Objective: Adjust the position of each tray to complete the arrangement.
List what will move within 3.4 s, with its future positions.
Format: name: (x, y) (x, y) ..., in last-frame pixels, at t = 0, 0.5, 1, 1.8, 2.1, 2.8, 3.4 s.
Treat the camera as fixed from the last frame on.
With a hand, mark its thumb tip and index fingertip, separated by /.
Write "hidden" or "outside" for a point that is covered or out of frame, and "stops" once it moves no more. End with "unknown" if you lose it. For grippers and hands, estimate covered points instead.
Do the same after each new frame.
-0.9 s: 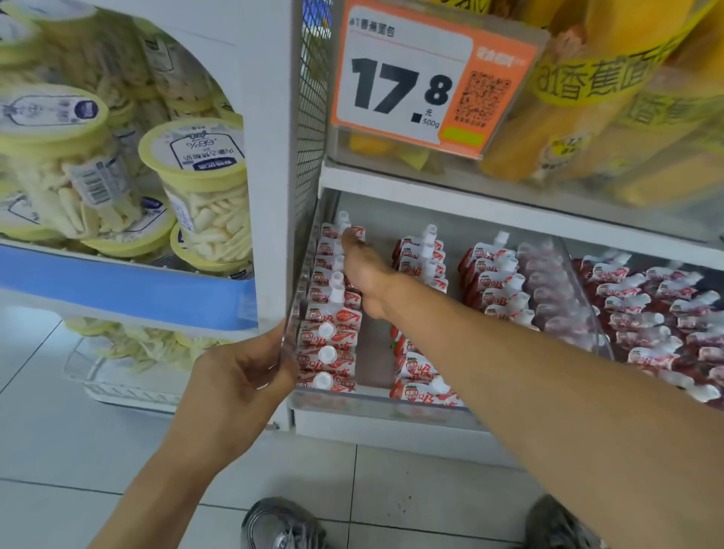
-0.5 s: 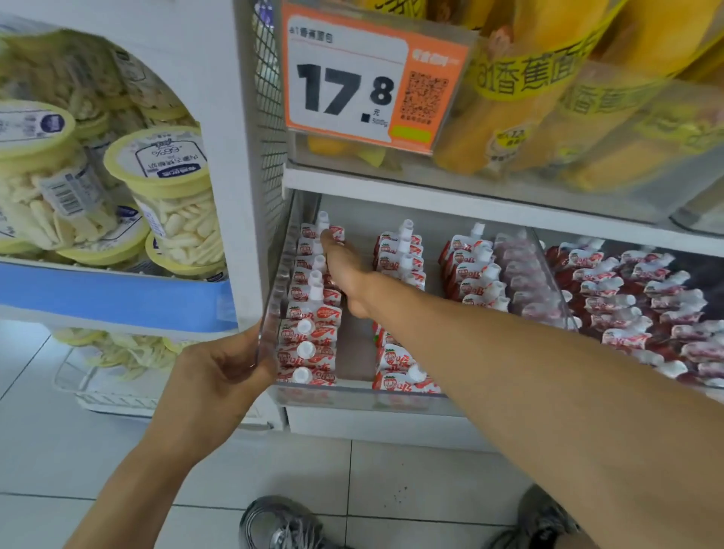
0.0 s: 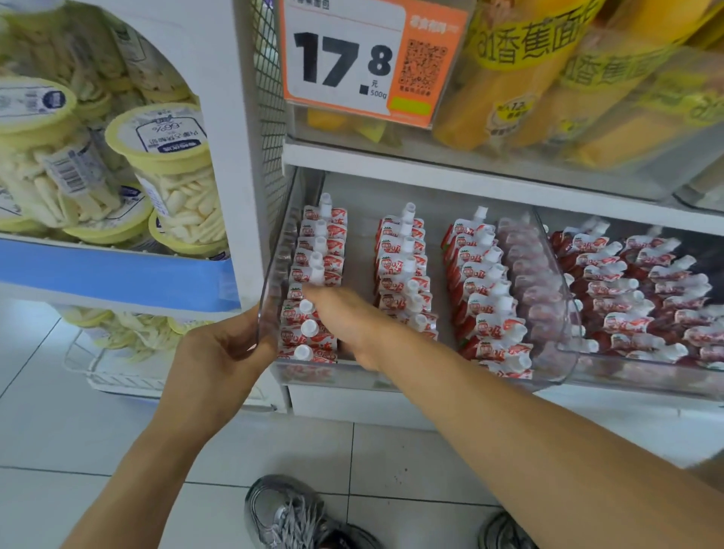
left hand: (279, 332)/(288, 304) (283, 329)/(285, 301) (283, 328)/(290, 309) (275, 315)/(264, 292) (395, 390)/(386, 361) (369, 389)/(375, 381) (374, 388)/(378, 379)
right hand: (289, 282)/(301, 294) (314, 352)/(314, 338) (336, 232)/(345, 240) (377, 269)/(371, 242) (483, 385)/(474, 359) (477, 399)/(474, 385) (472, 393)/(480, 377)

